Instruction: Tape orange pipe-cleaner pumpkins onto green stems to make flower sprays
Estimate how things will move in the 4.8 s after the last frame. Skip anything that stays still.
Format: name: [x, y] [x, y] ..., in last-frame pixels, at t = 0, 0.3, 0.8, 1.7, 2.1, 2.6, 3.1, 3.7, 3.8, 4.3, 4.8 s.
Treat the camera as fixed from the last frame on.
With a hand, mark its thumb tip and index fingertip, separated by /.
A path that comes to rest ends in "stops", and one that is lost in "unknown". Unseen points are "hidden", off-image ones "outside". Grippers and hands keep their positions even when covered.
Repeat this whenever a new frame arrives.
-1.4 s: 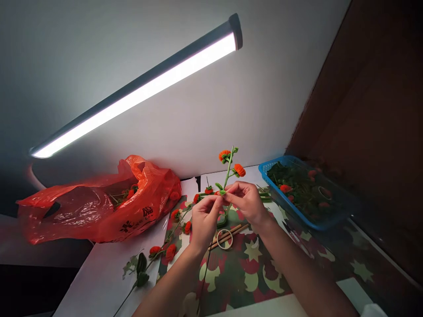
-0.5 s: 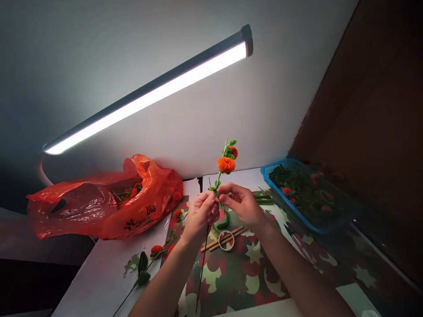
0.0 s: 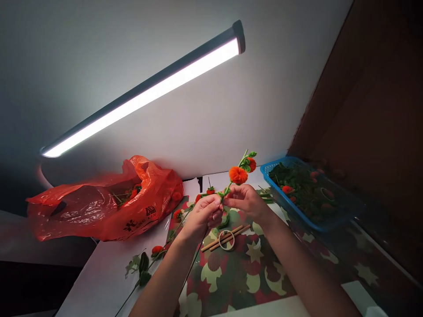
left hand: [221, 201]/[219, 210] [223, 201]/[221, 208] [225, 199]/[223, 207] [221, 203]/[221, 210] [227, 202]/[226, 213] [224, 202]/[222, 210] [227, 202]/[228, 211] [225, 207]/[227, 213] [224, 208]/[226, 215] [230, 205]/[230, 208] [229, 207]/[231, 215]
right hand: [224, 203]/[227, 202] [225, 199]/[233, 193] [224, 201]/[230, 184] [224, 203]/[229, 188] [228, 206]/[231, 184] [224, 201]/[234, 184] [227, 200]/[234, 186] [230, 197]/[233, 194] [230, 199]/[231, 196] [228, 193]/[237, 184] [229, 198]/[234, 191]

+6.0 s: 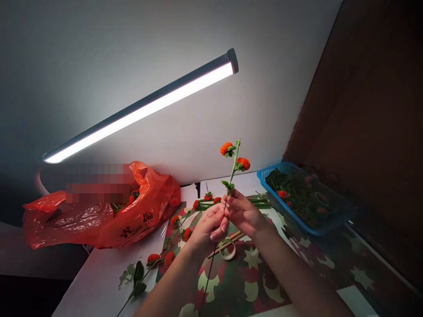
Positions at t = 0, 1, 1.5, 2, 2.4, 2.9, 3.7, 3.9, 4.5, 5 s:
green stem spray with two orange pumpkins: [230, 185] [229, 183] [228, 184] [224, 184] [227, 185] [232, 186] [234, 188] [237, 191] [234, 185] [228, 187]
roll of green floral tape: [227, 250] [227, 250] [227, 250] [232, 248] [239, 243] [238, 247] [240, 247] [241, 248] [241, 246] [240, 240]
right hand: [228, 200]/[230, 194] [227, 198]/[230, 196] [227, 195]/[233, 193] [227, 197]/[228, 194] [229, 195]/[235, 191] [229, 197]/[238, 189] [233, 199]/[233, 192] [234, 203]/[233, 201] [228, 195]/[227, 200] [227, 201]/[225, 207]

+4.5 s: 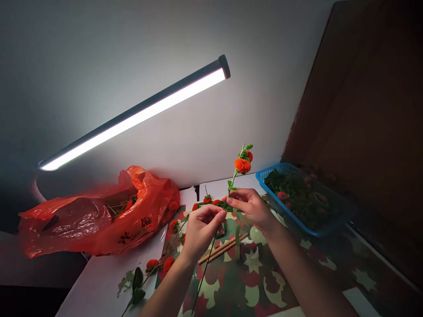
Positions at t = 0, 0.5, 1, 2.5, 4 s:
roll of green floral tape: [238, 250] [237, 244] [233, 240] [239, 242] [232, 236]
left hand: [226, 212]/[225, 215] [223, 217]/[228, 226] [225, 221]/[226, 223] [220, 204]/[219, 208] [228, 211]/[226, 213]

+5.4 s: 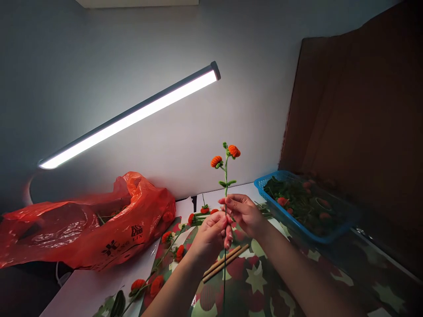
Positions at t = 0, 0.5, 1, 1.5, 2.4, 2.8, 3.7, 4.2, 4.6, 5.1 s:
green stem spray with two orange pumpkins: [227, 185] [227, 184] [228, 184] [223, 189] [222, 188] [227, 185] [222, 197] [229, 193] stops
roll of green floral tape: hidden [234, 238] [246, 236] [232, 237] hidden hidden hidden hidden hidden hidden
left hand: [227, 217]/[229, 225] [224, 210]/[227, 217] [228, 213]/[229, 219] [203, 177]/[195, 157] [212, 159]/[214, 161] [232, 203]/[229, 204] [242, 236]/[241, 234] [230, 232]/[237, 235] [233, 233]/[232, 235] [229, 232]/[236, 235]
right hand: [225, 198]/[220, 204] [226, 196]/[223, 201] [225, 197]/[226, 203] [222, 203]/[225, 212] [224, 202]/[230, 210] [229, 197]/[230, 206] [221, 209]/[222, 215] [231, 204]/[231, 205] [227, 205]/[229, 209] [228, 206]/[231, 212]

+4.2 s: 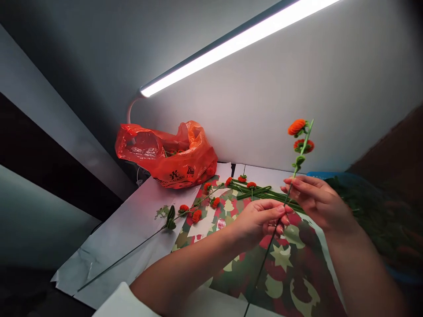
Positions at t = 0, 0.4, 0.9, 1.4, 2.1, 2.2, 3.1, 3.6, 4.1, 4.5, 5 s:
green stem spray with two orange pumpkins: [296, 169] [293, 168] [297, 168] [285, 169] [289, 171] [286, 171] [282, 168] [282, 167] [284, 168] [281, 168] [280, 165]
left hand: [286, 207]/[290, 212] [291, 208]/[283, 210] [283, 205]/[287, 211] [279, 199]/[273, 204] [280, 202]/[284, 212] [284, 205]/[284, 210] [281, 202]/[277, 204] [276, 198]/[277, 206] [281, 201]/[282, 209] [276, 201]/[279, 208] [273, 195]/[275, 206]
right hand: [293, 181]/[288, 182] [288, 180]/[286, 185] [291, 182]/[288, 188] [279, 181]/[277, 191] [282, 186]/[284, 196] [281, 185]/[283, 195] [277, 182]/[271, 187] [279, 183]/[277, 195] [279, 185]/[275, 193] [277, 186]/[272, 195] [277, 184]/[278, 198]

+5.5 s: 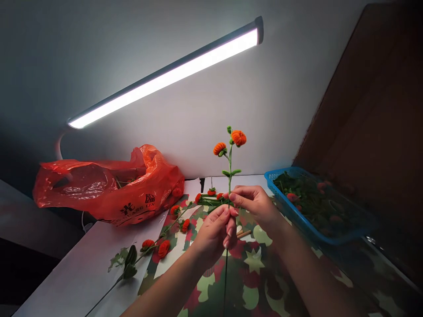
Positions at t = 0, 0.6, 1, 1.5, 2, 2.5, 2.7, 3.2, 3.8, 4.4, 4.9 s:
green stem spray with two orange pumpkins: [230, 177] [229, 178] [229, 177] [231, 178] [229, 177] [220, 176] [226, 177] [228, 178] [232, 181] [236, 181] [241, 182]
roll of green floral tape: hidden hidden [244, 231] [245, 233] [245, 236] [248, 230] [244, 235] hidden hidden hidden [261, 235]
left hand: [229, 209]/[235, 216] [230, 209]/[234, 218] [230, 209]/[235, 217] [233, 211]/[229, 216] [231, 210]/[231, 216] [228, 207]/[226, 210] [231, 209]/[229, 213] [231, 211]/[231, 216] [227, 216]/[228, 224] [230, 206]/[231, 213] [210, 198]/[210, 201]
right hand: [230, 195]/[231, 207] [228, 197]/[232, 211] [228, 197]/[232, 210] [227, 197]/[230, 206] [228, 198]/[230, 207] [231, 198]/[222, 192] [236, 196]/[228, 198] [228, 195]/[229, 199] [231, 200]/[229, 207] [237, 198]/[239, 204] [241, 200]/[243, 203]

